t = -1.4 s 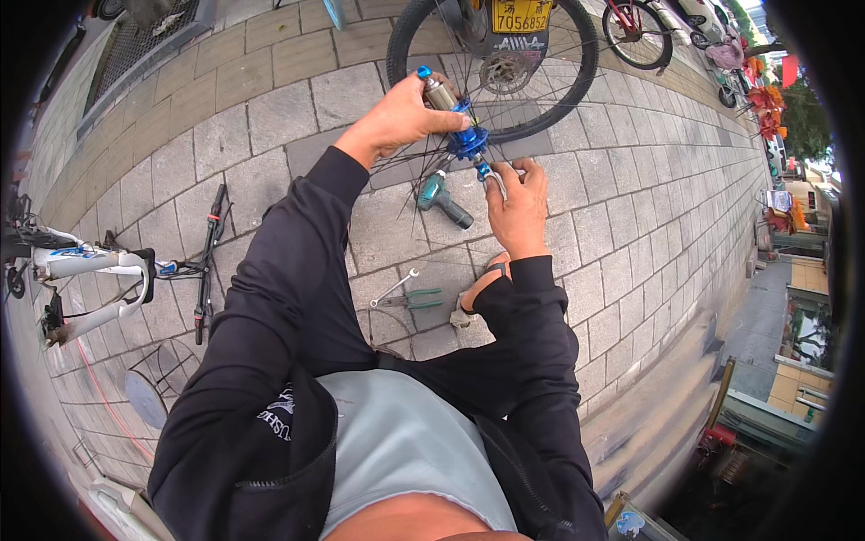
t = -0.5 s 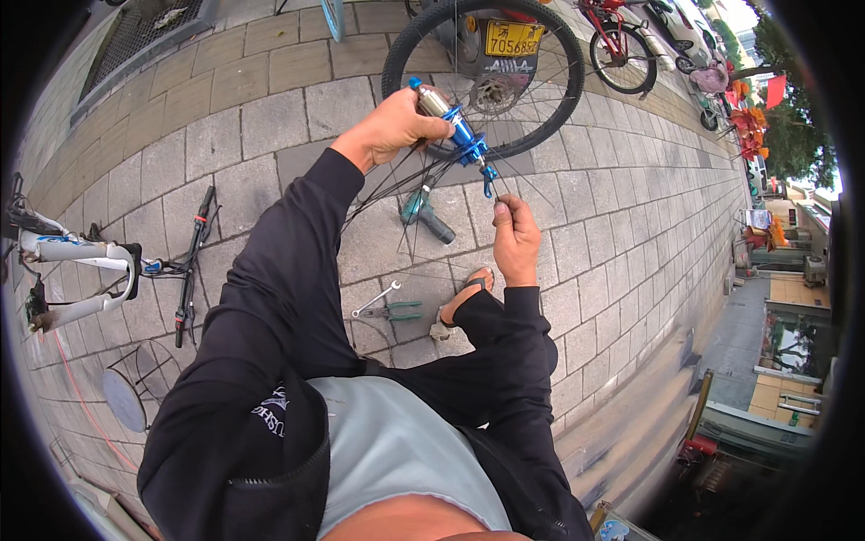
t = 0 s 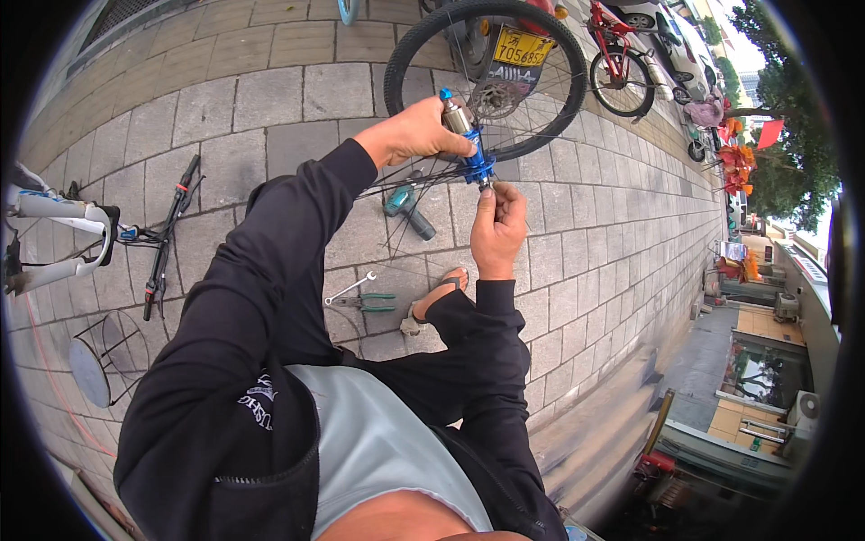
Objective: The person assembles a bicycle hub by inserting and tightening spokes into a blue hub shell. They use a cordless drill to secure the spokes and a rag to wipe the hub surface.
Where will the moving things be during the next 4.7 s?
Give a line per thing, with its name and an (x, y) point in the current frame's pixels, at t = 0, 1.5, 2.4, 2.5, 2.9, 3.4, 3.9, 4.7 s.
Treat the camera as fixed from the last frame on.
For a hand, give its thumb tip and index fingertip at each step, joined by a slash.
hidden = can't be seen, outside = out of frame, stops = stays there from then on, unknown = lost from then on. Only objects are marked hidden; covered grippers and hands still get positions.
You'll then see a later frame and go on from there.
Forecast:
blue bicycle hub with spokes: (468, 143) (457, 154) (464, 108) (465, 109) (476, 124) (462, 119) (467, 141) (454, 138)
thin black spoke: (487, 184) (549, 91) hidden hidden hidden hidden hidden hidden
left hand: (475, 150)/(471, 120) (460, 167)/(457, 132) (463, 109)/(453, 96) (463, 112)/(452, 90) (473, 138)/(461, 98) (464, 128)/(448, 96) (465, 162)/(459, 118) (445, 156)/(458, 117)
right hand: (485, 194)/(490, 188) (614, 54)/(601, 58) (500, 192)/(502, 186) (521, 178)/(525, 170) (457, 159)/(445, 156) (451, 157)/(447, 159) (439, 169)/(442, 175) (451, 216)/(438, 213)

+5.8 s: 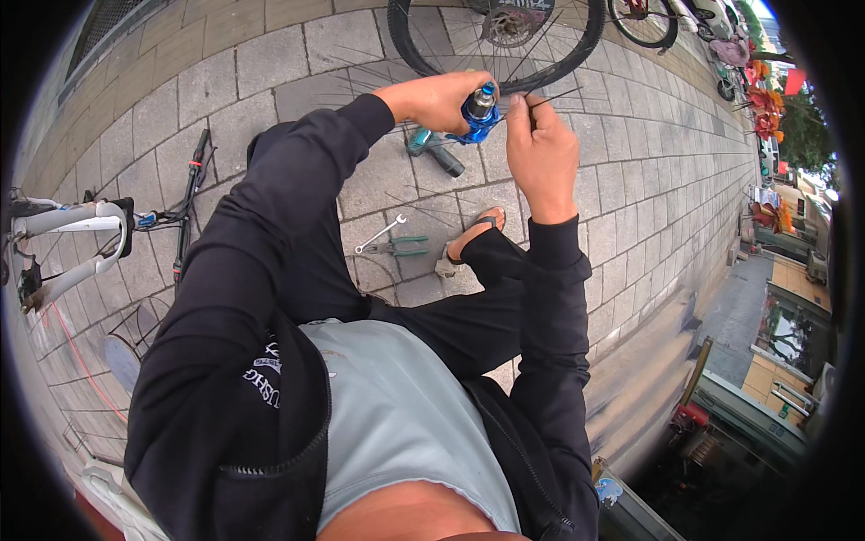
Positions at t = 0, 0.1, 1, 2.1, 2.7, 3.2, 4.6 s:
blue bicycle hub with spokes: (480, 114) (482, 119) (483, 109) (483, 102) (487, 76) (483, 90) (485, 75)
thin black spoke: (537, 103) (541, 99) (512, 66) (513, 42) (508, 124) (489, 145) (498, 131)
left hand: (464, 129)/(492, 95) (467, 134)/(494, 101) (470, 122)/(496, 93) (474, 116)/(483, 81) (479, 89)/(494, 55) (477, 100)/(489, 67) (497, 61)/(486, 48)
right hand: (510, 100)/(512, 101) (506, 101)/(510, 104) (507, 120)/(512, 115) (508, 65)/(515, 61) (502, 140)/(508, 132) (488, 159)/(491, 165) (495, 154)/(499, 149)

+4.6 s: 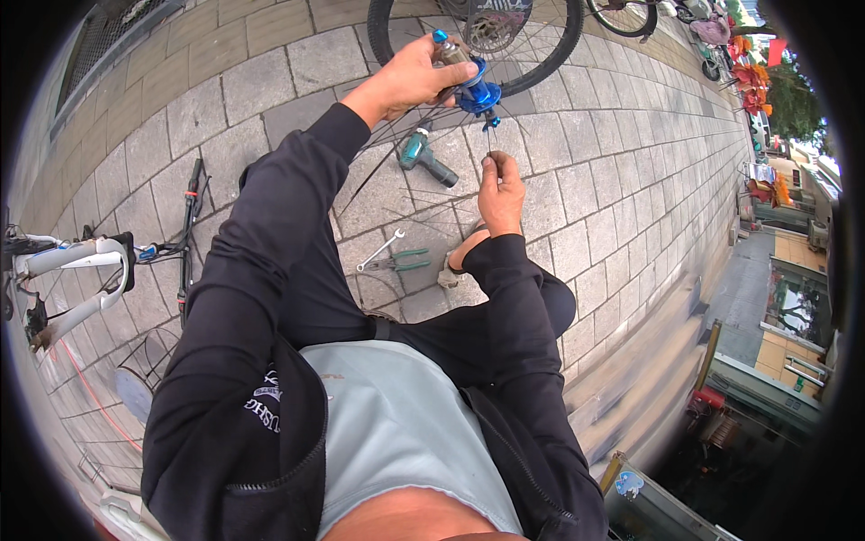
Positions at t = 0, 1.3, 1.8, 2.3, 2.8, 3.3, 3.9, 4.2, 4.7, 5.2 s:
blue bicycle hub with spokes: (469, 84) (469, 90) (471, 93) (468, 98) (468, 124) (429, 34) (444, 44) (467, 52) (440, 37) (449, 61)
thin black spoke: (488, 138) (493, 110) (485, 109) (481, 103) (486, 15) hidden hidden hidden hidden hidden
left hand: (480, 69)/(468, 57) (490, 89)/(474, 71) (490, 100)/(477, 77) (489, 101)/(476, 78) (476, 144)/(469, 98) (443, 37)/(413, 19) (453, 50)/(427, 29) (474, 60)/(454, 35) (455, 46)/(430, 20) (463, 64)/(444, 48)
right hand: (487, 162)/(491, 156) (501, 125)/(502, 114) (488, 72)/(488, 75) (486, 82)/(485, 83) outside (433, 194)/(427, 186) (443, 175)/(449, 162) (467, 107)/(475, 91) (470, 112)/(461, 111) (486, 107)/(485, 102)

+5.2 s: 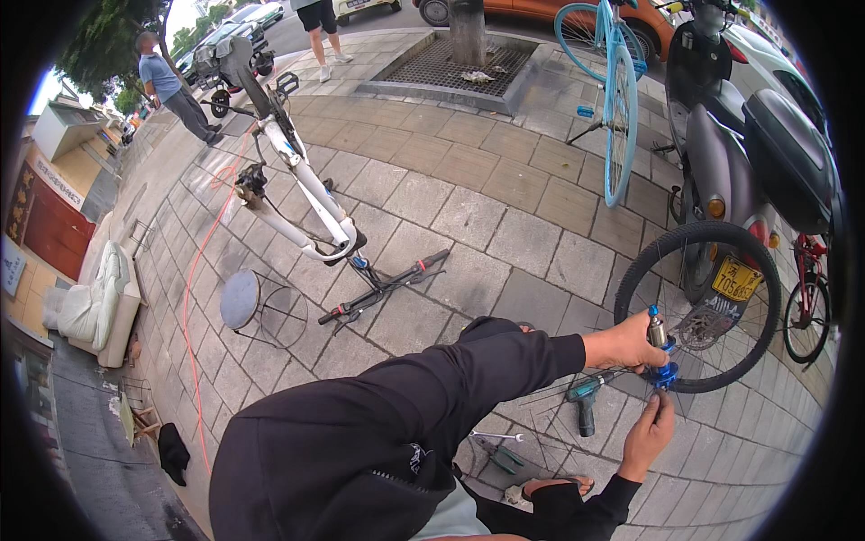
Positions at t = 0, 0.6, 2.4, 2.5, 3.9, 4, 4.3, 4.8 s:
blue bicycle hub with spokes: (660, 352) (656, 356) (665, 377) (662, 371) hidden hidden hidden (655, 322)
thin black spoke: (660, 387) (654, 392) (652, 384) (651, 381) (635, 372) (644, 375) hidden hidden
left hand: (666, 361)/(663, 338) (666, 350)/(652, 345) (661, 364)/(669, 349) (659, 367)/(666, 354) (632, 414)/(653, 397) (632, 416)/(653, 399) (633, 416)/(648, 392) (664, 317)/(651, 305)
right hand: (656, 399)/(658, 393) (654, 409)/(655, 413) (653, 414)/(659, 408) (653, 415)/(660, 410) (638, 383)/(649, 373) (644, 381)/(656, 372) (657, 418)/(671, 408) (595, 432)/(597, 422)

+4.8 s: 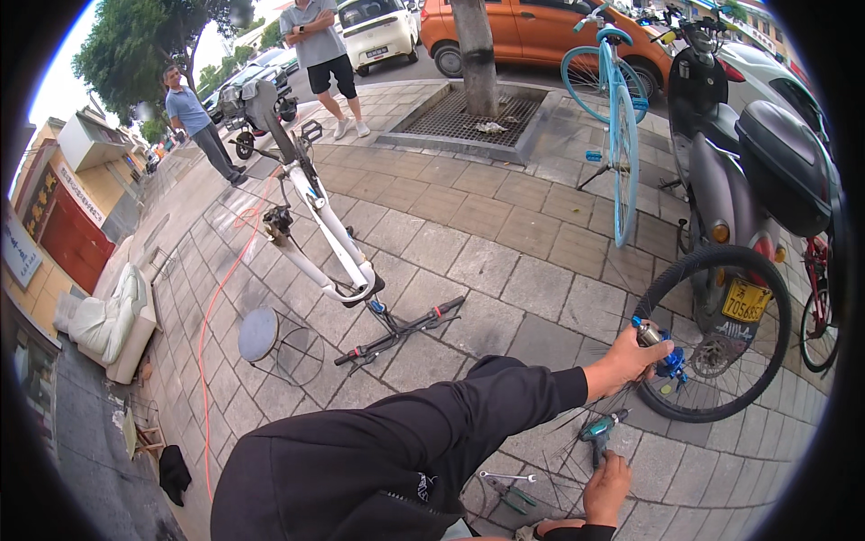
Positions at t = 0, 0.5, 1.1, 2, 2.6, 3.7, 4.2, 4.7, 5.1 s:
blue bicycle hub with spokes: (661, 350) (658, 344) (672, 364) (677, 380) (672, 371) (651, 400) stops
thin black spoke: hidden hidden hidden hidden hidden (631, 395) (658, 369) (661, 415) (643, 429)
left hand: (670, 344)/(657, 335) (654, 319)/(654, 336) (668, 335)/(669, 354) (676, 358)/(671, 368) (676, 366)/(672, 354) (642, 404)/(657, 380) (637, 418)/(650, 393) (643, 418)/(654, 386) (643, 409)/(654, 381)
right hand: (606, 465)/(609, 456) (576, 474)/(586, 465) (626, 432)/(634, 420) (639, 406)/(648, 405) (625, 416)/(636, 409) (650, 413)/(635, 412) (674, 418)/(670, 406) (666, 436)/(669, 426) (643, 452)/(644, 452)

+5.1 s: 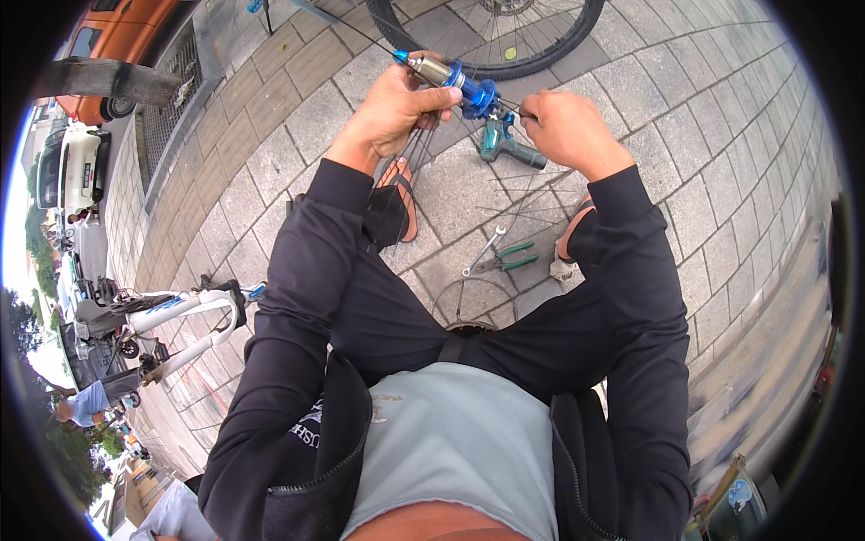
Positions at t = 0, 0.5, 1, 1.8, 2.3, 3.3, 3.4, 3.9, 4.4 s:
blue bicycle hub with spokes: (459, 85) (472, 85) (469, 94) (468, 72) (485, 80) (460, 59) (461, 55) (432, 47) (444, 53)
thin black spoke: (503, 103) (477, 91) (460, 55) (517, 80) (509, 40) (552, 63) (579, 73) (544, 96) (546, 87)
left hand: (458, 94)/(444, 62) (483, 107)/(472, 73) (493, 109)/(495, 85) (474, 68)/(454, 55) (489, 75)/(473, 59) (461, 52)/(448, 42) (460, 50)/(447, 39) (439, 44)/(423, 28) (449, 61)/(432, 33)
right hand: (531, 120)/(535, 117) (504, 108)/(503, 97) (474, 79)/(473, 76) (496, 89)/(501, 80) (497, 63)/(514, 66) (522, 72)/(531, 64) (521, 81)/(534, 70) (530, 129)/(532, 128) (602, 101)/(606, 102)

